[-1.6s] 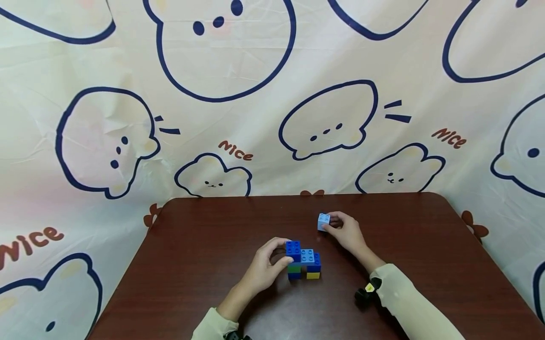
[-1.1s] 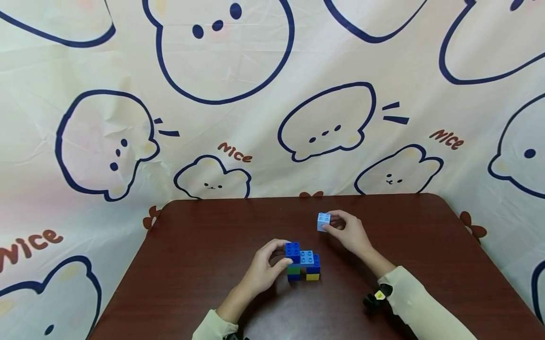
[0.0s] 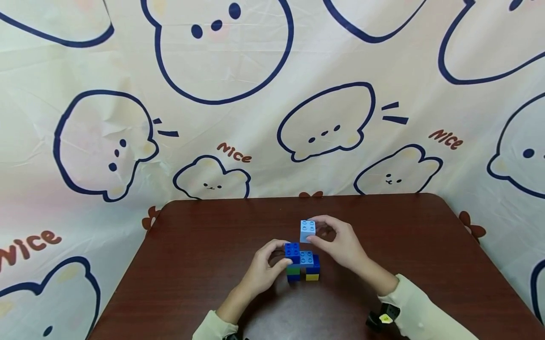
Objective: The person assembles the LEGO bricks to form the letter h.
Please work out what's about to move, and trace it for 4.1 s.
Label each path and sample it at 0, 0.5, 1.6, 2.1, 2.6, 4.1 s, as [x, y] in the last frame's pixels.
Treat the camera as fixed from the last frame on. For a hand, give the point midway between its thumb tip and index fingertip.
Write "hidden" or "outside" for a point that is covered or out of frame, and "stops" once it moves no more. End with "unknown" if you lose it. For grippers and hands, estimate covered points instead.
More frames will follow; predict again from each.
light blue square brick: [307, 230] [298, 238] [291, 241] stops
right hand: [302, 231] [292, 238] [285, 242] [285, 243] [284, 246] [299, 252]

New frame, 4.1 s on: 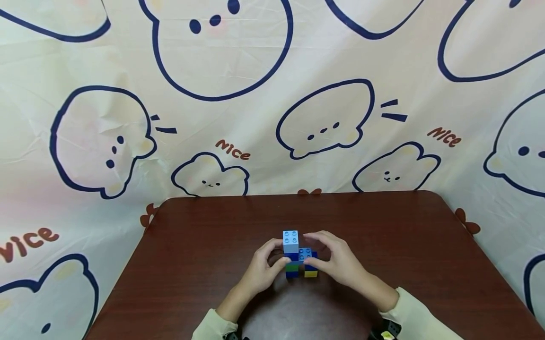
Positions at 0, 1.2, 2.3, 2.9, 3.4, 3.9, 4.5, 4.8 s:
light blue square brick: [290, 241] [290, 241] [290, 224] [290, 219] [292, 218] [294, 219] [299, 220] [299, 222]
blue, green and yellow brick assembly: [301, 261] [301, 261] [300, 253] [301, 251] [302, 251] [304, 250] stops
left hand: [286, 252] [285, 252] [283, 240] [283, 240] [284, 244] [287, 244] [292, 243] [292, 243]
right hand: [298, 249] [305, 257] [306, 248] [307, 247] [307, 249] [310, 249] [314, 245] [314, 244]

